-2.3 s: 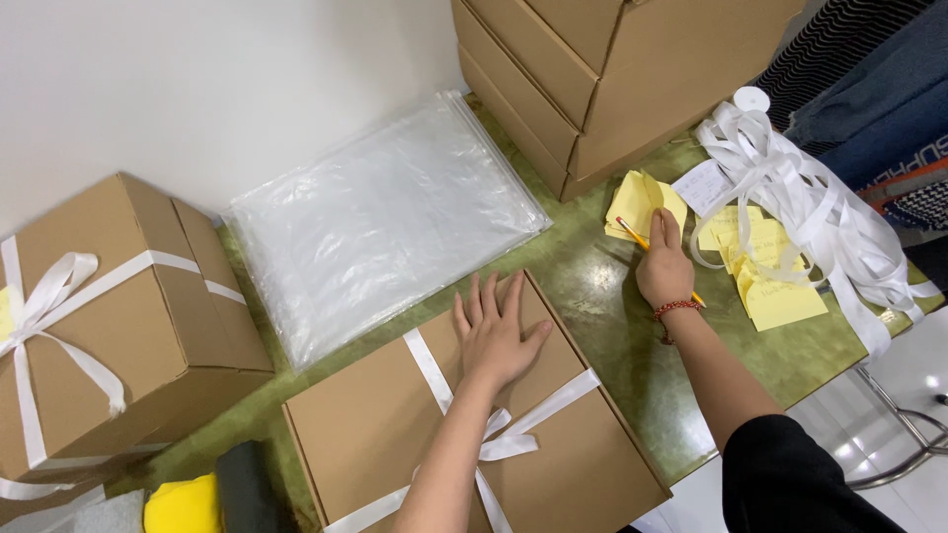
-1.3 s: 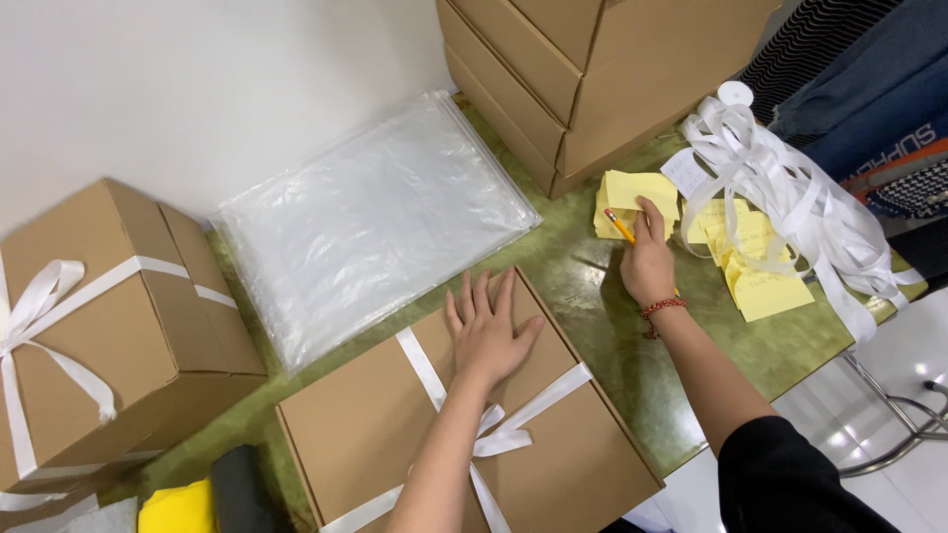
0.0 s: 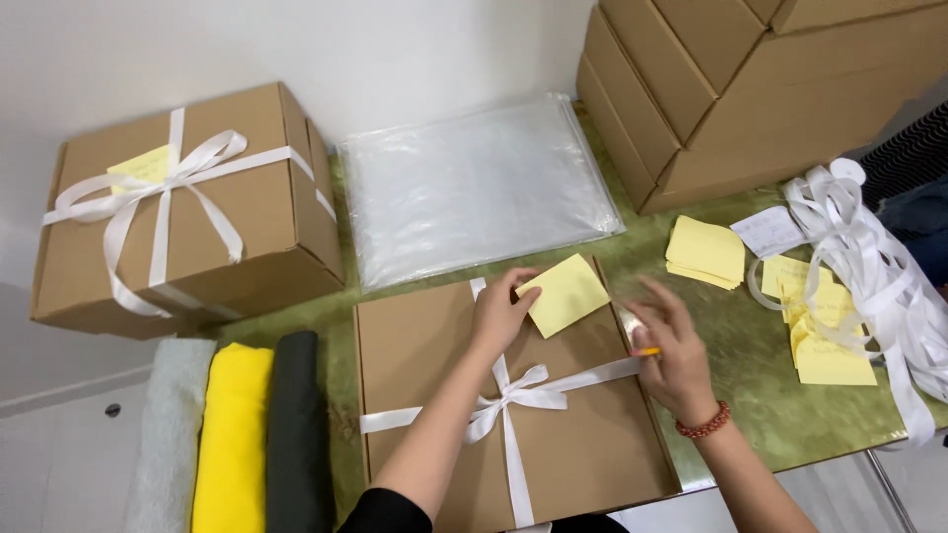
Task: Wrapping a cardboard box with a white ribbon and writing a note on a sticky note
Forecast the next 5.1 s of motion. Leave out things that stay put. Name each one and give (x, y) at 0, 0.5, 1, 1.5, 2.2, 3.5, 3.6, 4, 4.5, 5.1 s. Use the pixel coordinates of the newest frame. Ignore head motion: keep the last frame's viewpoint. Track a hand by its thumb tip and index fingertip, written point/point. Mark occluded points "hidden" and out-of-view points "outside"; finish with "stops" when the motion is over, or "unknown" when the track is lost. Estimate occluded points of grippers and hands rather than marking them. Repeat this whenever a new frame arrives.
yellow pencil: (647, 351) (642, 321) (605, 328) (579, 322) (577, 324) (582, 323) (580, 321) (582, 322) (583, 323) (594, 316)
yellow sticky note: (564, 295) (553, 323) (538, 308) (538, 299) stops
left hand: (541, 291)/(539, 272) (525, 299)/(519, 285) (513, 313)/(484, 272) (522, 329)/(490, 270) (514, 326)/(496, 272) (514, 325)/(503, 291) stops
right hand: (640, 329)/(624, 302) (610, 305)/(605, 303) (560, 311)/(554, 301) (525, 309)/(522, 300) (525, 315)/(521, 309) (525, 312)/(524, 308) (524, 310)/(523, 305) (527, 308)/(527, 305) (530, 309)/(530, 306) (537, 305)/(537, 302)

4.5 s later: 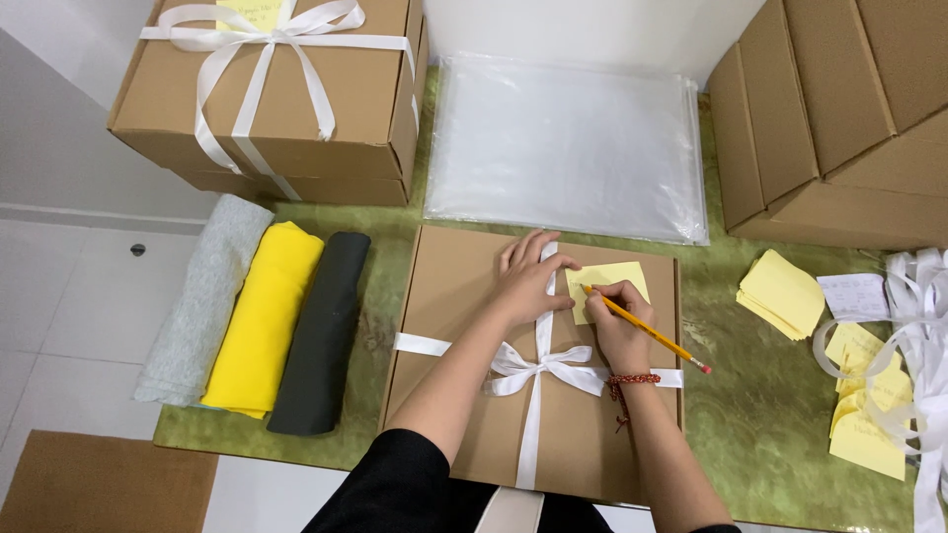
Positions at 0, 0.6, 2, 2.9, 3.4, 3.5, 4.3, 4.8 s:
yellow pencil: (646, 327) (660, 324) (664, 329) (665, 332) (665, 333) (664, 334) (667, 333) (679, 334)
right hand: (595, 295)/(595, 292) (603, 294)/(604, 290) (607, 297)/(608, 294) (615, 296)/(617, 295) (618, 295)/(619, 294) (618, 295)/(619, 294) (621, 295)/(620, 293) (628, 295)/(629, 294)

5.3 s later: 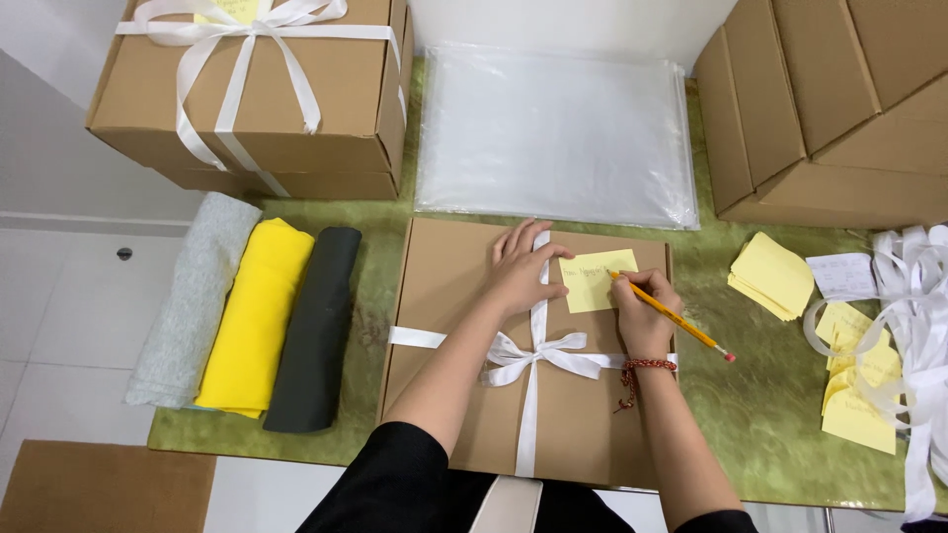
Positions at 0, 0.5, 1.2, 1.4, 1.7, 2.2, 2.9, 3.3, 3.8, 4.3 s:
yellow pencil: (670, 315) (672, 316) (673, 313) (682, 318) (679, 318) (678, 318) (689, 323) (689, 322) (692, 319) (643, 326)
right hand: (620, 280)/(621, 278) (624, 281)/(625, 279) (627, 279)/(627, 275) (635, 281)/(636, 278) (634, 280)/(635, 275) (637, 279)/(638, 275) (650, 273)/(650, 270) (647, 269)/(655, 261) (634, 282)/(636, 275) (591, 296)/(590, 289)

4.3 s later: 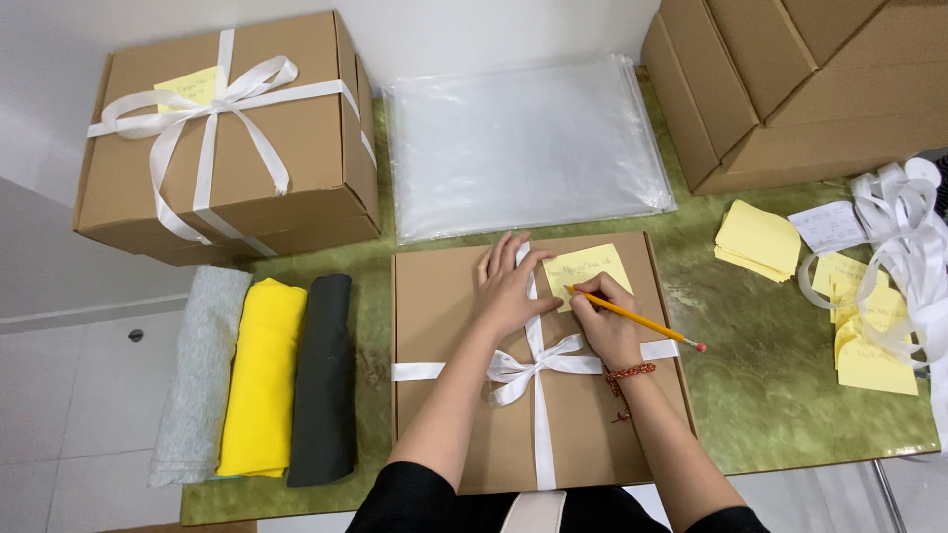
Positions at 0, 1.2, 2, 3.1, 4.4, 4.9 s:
yellow pencil: (635, 317) (623, 313) (629, 313) (675, 289) (636, 303) (642, 303)
right hand: (579, 297)/(577, 290) (569, 294)/(567, 287) (575, 292)/(571, 285) (600, 271)/(602, 258) (577, 283)/(574, 276) (583, 283)/(580, 276)

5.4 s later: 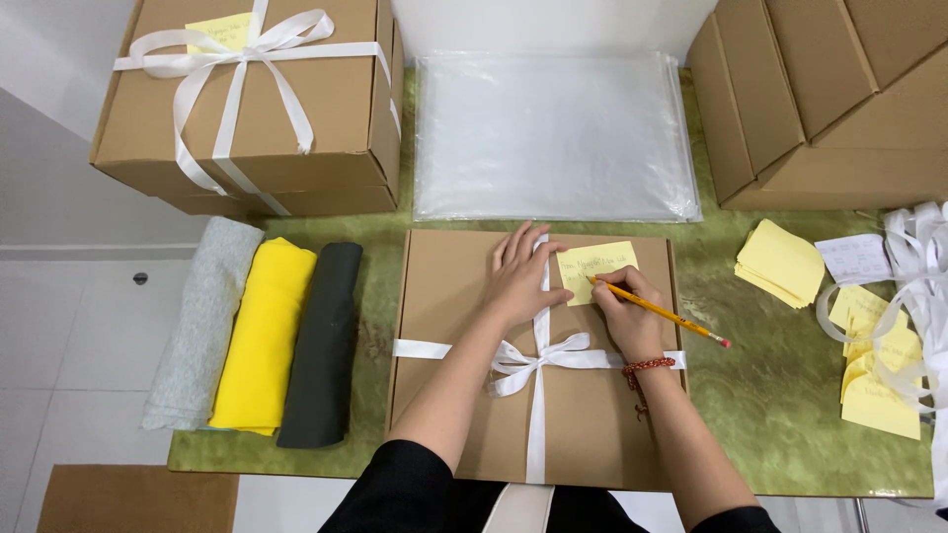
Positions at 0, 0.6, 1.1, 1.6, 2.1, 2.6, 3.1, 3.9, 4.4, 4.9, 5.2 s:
yellow pencil: (658, 311) (659, 314) (661, 313) (659, 315) (661, 315) (664, 313) (673, 314) (674, 315) (674, 314) (678, 315) (681, 315)
right hand: (600, 283)/(598, 276) (603, 285)/(601, 279) (607, 284)/(606, 278) (610, 283)/(609, 278) (613, 283)/(611, 278) (614, 283)/(613, 276) (616, 284)/(617, 279) (622, 282)/(622, 277) (629, 280)/(629, 275) stops

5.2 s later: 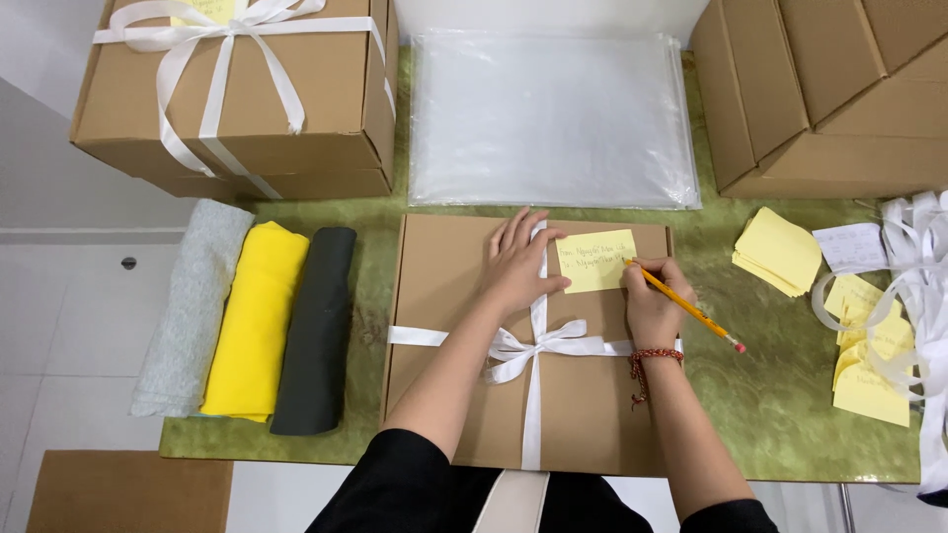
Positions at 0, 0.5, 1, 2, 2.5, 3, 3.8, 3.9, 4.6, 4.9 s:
yellow pencil: (683, 303) (691, 301) (794, 282) (794, 353) stops
yellow sticky note: (597, 261) (599, 261) (606, 260) (602, 260) (598, 263) (521, 261) (485, 316) (485, 314) (504, 306) (507, 303)
left hand: (568, 285)/(562, 236) (570, 285)/(563, 236) (573, 284)/(572, 229) (568, 282)/(571, 229) (568, 283)/(564, 233) (499, 252)/(496, 239) (465, 310)/(466, 277) (468, 309)/(469, 278) (488, 300)/(487, 274) (493, 301)/(491, 276)
right hand: (635, 269)/(636, 263) (641, 267)/(639, 263) (770, 310)/(744, 330) (744, 293)/(747, 281) (610, 244)/(610, 233) (535, 242)/(533, 228) (488, 293)/(497, 273) (497, 289)/(506, 260) (547, 261)/(554, 252) (533, 269)/(550, 254)

